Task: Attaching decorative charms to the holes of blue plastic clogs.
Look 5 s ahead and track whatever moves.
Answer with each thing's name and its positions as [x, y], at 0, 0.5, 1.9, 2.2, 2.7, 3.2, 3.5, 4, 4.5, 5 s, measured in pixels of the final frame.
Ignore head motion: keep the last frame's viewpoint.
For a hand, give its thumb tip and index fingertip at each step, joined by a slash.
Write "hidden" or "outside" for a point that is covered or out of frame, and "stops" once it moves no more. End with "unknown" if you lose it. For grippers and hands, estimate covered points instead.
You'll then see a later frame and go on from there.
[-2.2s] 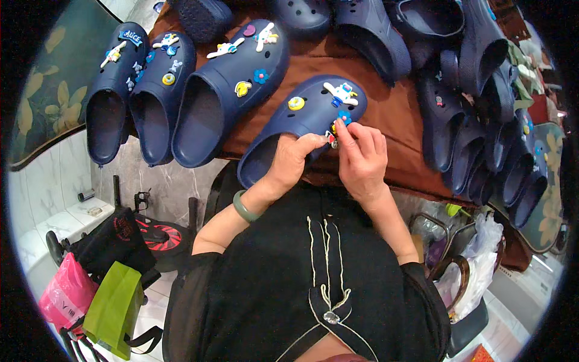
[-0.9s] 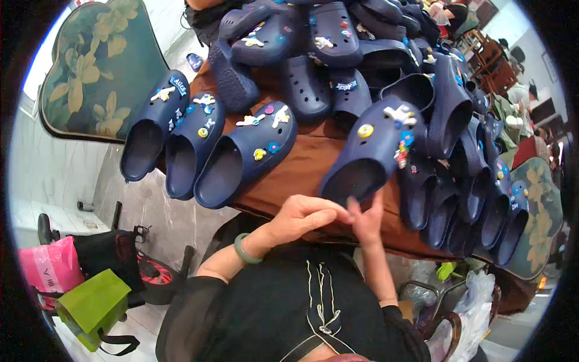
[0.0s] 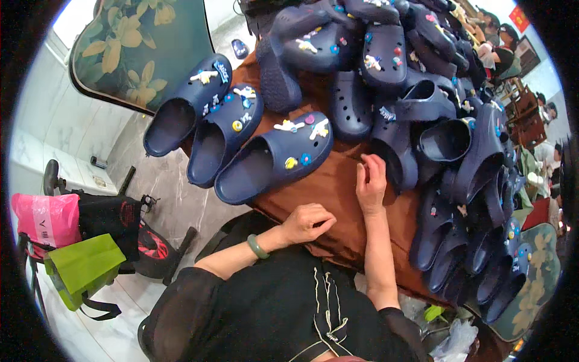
navy clog with charms: [274, 157] [274, 157] [308, 203] [307, 206] [314, 200] [311, 203] [309, 203] [310, 202] [304, 206] [310, 202]
white and yellow puppy charm: [319, 129] [319, 129] [363, 197] [368, 197] [378, 212] [381, 216] stops
white puppy charm with blue hat: [289, 126] [289, 126] [340, 183] [340, 187] [342, 183] [341, 183] [340, 180] [339, 183] [339, 165] [385, 201]
purple heart charm: [309, 119] [309, 119] [362, 185] [362, 189] [363, 183] [363, 184] hidden hidden hidden hidden
blue flower charm: [305, 158] [305, 158] [338, 221] stops
yellow banana charm: [290, 163] [290, 163] [323, 221] stops
left hand: [332, 221]/[331, 220] [276, 177]/[269, 171] [335, 204]/[343, 196] [332, 208]/[342, 198] [330, 204]/[337, 192] [330, 208]/[338, 192] [331, 206]/[338, 190] [330, 210]/[339, 193] [330, 212]/[338, 195] [330, 208]/[339, 202]
right hand: [359, 166]/[362, 157] [357, 164]/[358, 161] [356, 206]/[363, 180] [365, 197]/[374, 181] [376, 213]/[385, 204] [356, 194]/[355, 175] [358, 177]/[360, 170] [373, 200]/[379, 187] [348, 165]/[345, 163] [392, 194]/[395, 189]

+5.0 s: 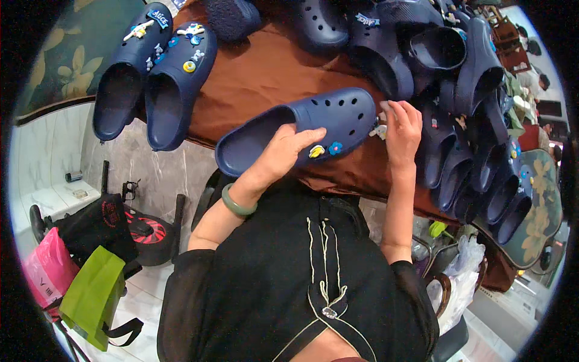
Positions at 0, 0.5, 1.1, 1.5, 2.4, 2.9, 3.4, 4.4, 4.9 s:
white and yellow puppy charm: [378, 132] [378, 132] [378, 132] [378, 132] [378, 132] [377, 129] [378, 104] [354, 100] [352, 99]
white puppy charm with blue hat: [384, 115] [398, 125] stops
blue flower charm: [336, 148] [361, 131] [392, 112] stops
yellow banana charm: [317, 151] [314, 149] [316, 146] [311, 143] [356, 147] [376, 150] stops
left hand: [322, 131]/[331, 123] [306, 124]/[316, 123] [315, 116]/[319, 115] [307, 121]/[309, 120] [315, 116]/[318, 117] [316, 120]/[318, 112] [318, 124]/[323, 113] [319, 141]/[324, 121] [316, 134]/[321, 119]
right hand: [388, 108]/[391, 101] [327, 141]/[334, 133] [323, 158]/[342, 131] [302, 147]/[312, 136] [355, 147]/[363, 142] [377, 138]/[383, 126] [379, 111]/[383, 97] [354, 106]/[361, 94] [353, 103]/[360, 96]

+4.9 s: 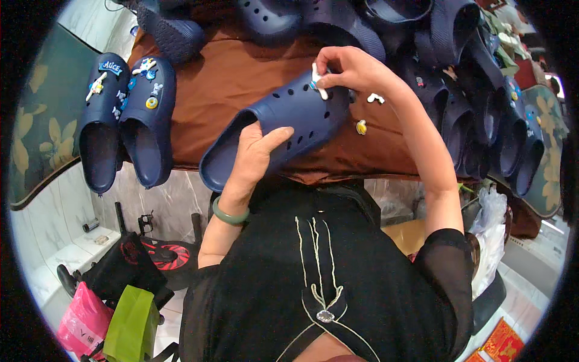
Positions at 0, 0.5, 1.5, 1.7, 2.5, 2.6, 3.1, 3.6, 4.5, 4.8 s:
navy clog with charms: [276, 127] [275, 124] [267, 116] [266, 115] [271, 111] [271, 112] [272, 117] [267, 120] stops
white and yellow puppy charm: [318, 81] [321, 78] [306, 64] [304, 64] [310, 61] [309, 62] [312, 68] [308, 68] [298, 67] [301, 68]
white puppy charm with blue hat: [375, 98] [377, 92] [293, 129] [290, 130] [300, 117] [296, 120] [296, 127] [297, 130] stops
yellow banana charm: [361, 127] [361, 127] [361, 127] [361, 127] [361, 127] [361, 127] [363, 122] [325, 101] [312, 99] [316, 101]
left hand: [289, 130]/[292, 113] [286, 128]/[290, 112] [266, 95]/[277, 127] [267, 99]/[272, 134] [290, 120]/[291, 119] [294, 124]/[294, 118] [293, 136]/[293, 124] [294, 139]/[295, 127] stops
right hand: [323, 85]/[329, 75] [376, 93]/[386, 83] [294, 133]/[300, 126] [296, 147]/[295, 131] [313, 134]/[299, 125] [313, 139]/[301, 127] [359, 128]/[361, 114] [329, 109]/[331, 95] [318, 123]/[319, 102] [350, 101]/[348, 92]

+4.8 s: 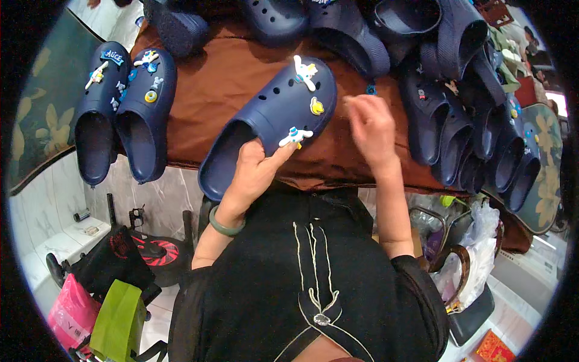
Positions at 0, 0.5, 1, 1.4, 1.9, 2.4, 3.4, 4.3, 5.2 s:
navy clog with charms: [269, 125] [267, 133] [262, 138] [264, 136] [265, 137] [270, 130] [260, 140] [269, 139] [265, 130]
white and yellow puppy charm: [305, 72] [316, 83] [313, 71] [316, 78] [322, 82] [316, 84] hidden hidden [315, 86]
white puppy charm with blue hat: [295, 137] [299, 145] [302, 151] [304, 152] [306, 157] [299, 150] [301, 151] [298, 145] [294, 150]
purple heart charm: [352, 104] [352, 104] [352, 104] [352, 104] [352, 104] [352, 104] [291, 100] [284, 97] [283, 100]
blue flower charm: [371, 89] [361, 93] [295, 102] [295, 111] [272, 117] [271, 104] [274, 104] [272, 101] [268, 105]
yellow banana charm: [317, 107] [322, 118] hidden hidden hidden [321, 121] hidden [323, 121] [322, 123]
left hand: [292, 145]/[292, 130] [298, 151]/[293, 138] [295, 149]/[295, 132] [296, 153]/[298, 147] [298, 158]/[294, 149] [288, 147]/[292, 131] [290, 147]/[294, 133] [247, 100]/[271, 98] [285, 137]/[291, 114]
right hand: [350, 109]/[349, 100] [365, 101]/[364, 88] [301, 101]/[298, 89] [307, 120]/[295, 103] [284, 127]/[278, 113] [367, 98]/[364, 91] [293, 95]/[291, 89] [296, 96]/[283, 92] [329, 124]/[332, 101]

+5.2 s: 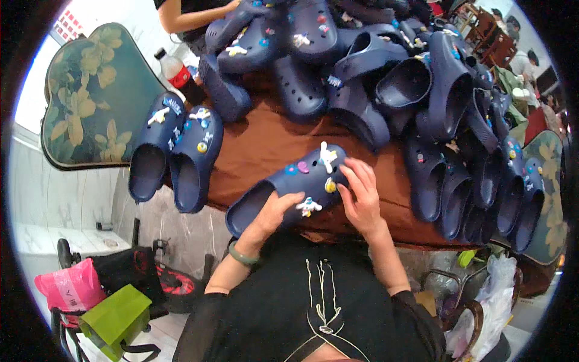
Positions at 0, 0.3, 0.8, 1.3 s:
navy clog with charms: [288, 188] [328, 159] [375, 158] [423, 44]
white and yellow puppy charm: [327, 157] [346, 118] [411, 101] hidden
white puppy charm with blue hat: [308, 206] [340, 189] [408, 179] hidden
purple heart charm: [303, 167] [319, 142] [386, 125] hidden
blue flower charm: [291, 169] [305, 152] [374, 134] hidden
yellow banana charm: [330, 186] [361, 156] [429, 143] hidden
left hand: [302, 195]/[309, 178] [311, 172]/[329, 172] [390, 193]/[402, 181] [340, 197]/[337, 186]
right hand: [338, 187]/[339, 169] [321, 234]/[351, 180] [356, 200]/[385, 174] [437, 74]/[436, 56]

